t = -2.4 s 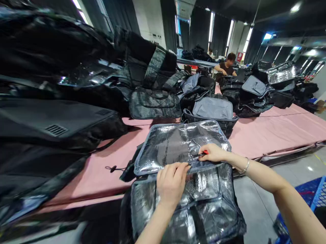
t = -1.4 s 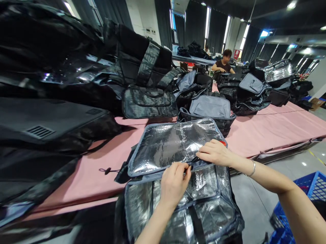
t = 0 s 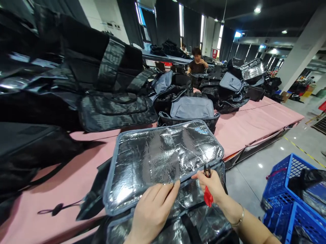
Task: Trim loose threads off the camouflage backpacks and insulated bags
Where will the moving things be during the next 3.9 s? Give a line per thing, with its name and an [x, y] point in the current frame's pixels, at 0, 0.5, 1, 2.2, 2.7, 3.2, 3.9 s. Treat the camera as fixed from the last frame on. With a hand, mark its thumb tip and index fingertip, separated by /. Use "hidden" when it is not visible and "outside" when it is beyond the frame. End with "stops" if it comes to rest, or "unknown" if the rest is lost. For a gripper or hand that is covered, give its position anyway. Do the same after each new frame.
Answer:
red-handled thread snips: [207, 184] [199, 185] [198, 186] [197, 181] [193, 183] [194, 184] [191, 184]
left hand: [169, 191]/[179, 185] [171, 196]/[172, 191] [177, 182]/[179, 191] [174, 182]/[178, 185] [174, 182]/[177, 190] stops
right hand: [196, 173]/[191, 180] [191, 171]/[192, 179] [191, 172]/[191, 179] [194, 184]/[195, 182] [193, 186]/[192, 183] [193, 187]/[192, 186] [189, 187]/[187, 184]

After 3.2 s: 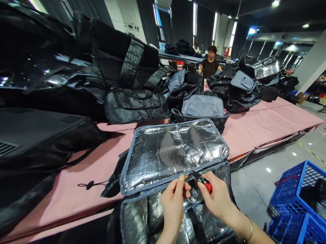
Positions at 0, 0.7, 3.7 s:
red-handled thread snips: [202, 180] [200, 180] [240, 211]
right hand: [202, 183]/[200, 182] [198, 182]/[196, 180] [235, 210]/[232, 190]

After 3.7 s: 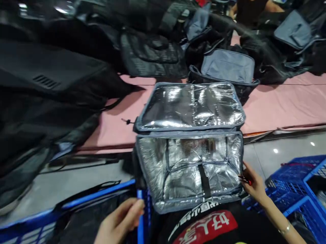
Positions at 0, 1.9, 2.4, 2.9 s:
camouflage insulated bag with foil and grey linings: [190, 146] [187, 124] [189, 131] [189, 138]
red-handled thread snips: [246, 180] [251, 120] [243, 114] [250, 113]
right hand: [241, 178]/[242, 162] [248, 108]/[245, 115] [238, 98]/[237, 107] [245, 102]/[241, 107]

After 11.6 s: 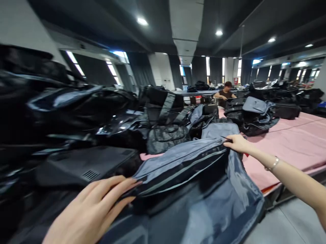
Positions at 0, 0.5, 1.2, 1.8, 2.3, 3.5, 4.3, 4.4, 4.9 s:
camouflage insulated bag with foil and grey linings: [188, 193] [185, 200] [192, 192] [190, 193] [190, 194] [195, 188] [197, 187] stops
red-handled thread snips: [228, 140] [207, 145] [222, 146] [190, 155] [184, 160] [221, 149] [212, 149] [210, 149] [204, 149]
left hand: [128, 199]/[134, 189] [128, 184]/[131, 188] [177, 161]/[176, 162] [179, 161]/[176, 166] [180, 161]/[171, 168] [194, 154]/[192, 159] [195, 155]/[191, 161] [195, 155]/[191, 162] [196, 157]/[192, 164]
right hand: [224, 143]/[224, 145] [208, 146]/[204, 149] [203, 148]/[205, 148] [189, 159]/[188, 155] [186, 163]/[187, 160] [204, 151]/[205, 150] [209, 146]/[207, 148] [210, 147]/[208, 149] [206, 149]/[203, 147]

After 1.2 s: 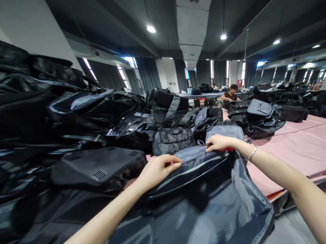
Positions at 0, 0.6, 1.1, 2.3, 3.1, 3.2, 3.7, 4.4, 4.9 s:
camouflage insulated bag with foil and grey linings: [196, 197] [195, 198] [194, 198] [199, 192] [201, 191] [202, 192] [203, 192] stops
red-handled thread snips: [226, 149] [194, 158] [188, 164] [225, 153] [216, 152] [215, 152] [208, 152] [211, 155] [208, 155]
left hand: [181, 164]/[181, 165] [183, 165]/[180, 169] [185, 165]/[175, 171] [198, 158]/[196, 162] [199, 158]/[195, 165] [199, 158]/[195, 165] [200, 161]/[196, 168] [201, 163]/[198, 169] [201, 164]/[199, 168]
right hand: [208, 151]/[208, 152] [193, 162]/[192, 158] [190, 167]/[191, 163] [208, 154]/[209, 154] [213, 150]/[211, 151] [214, 150]/[212, 152] [210, 152]/[207, 150] [214, 153]/[211, 153] [211, 155]/[208, 153]

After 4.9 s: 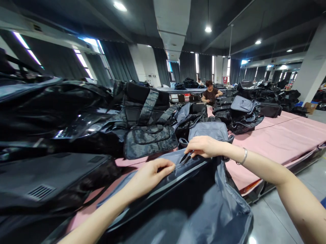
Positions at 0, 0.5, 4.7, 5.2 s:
camouflage insulated bag with foil and grey linings: [181, 201] [181, 201] [132, 242] [145, 216]
red-handled thread snips: [186, 157] [188, 158] [213, 235] [201, 213]
left hand: [178, 168]/[176, 173] [178, 167]/[175, 173] outside outside
right hand: [190, 156]/[188, 155] [190, 157]/[188, 155] [201, 234]/[198, 231] [194, 202]/[196, 201]

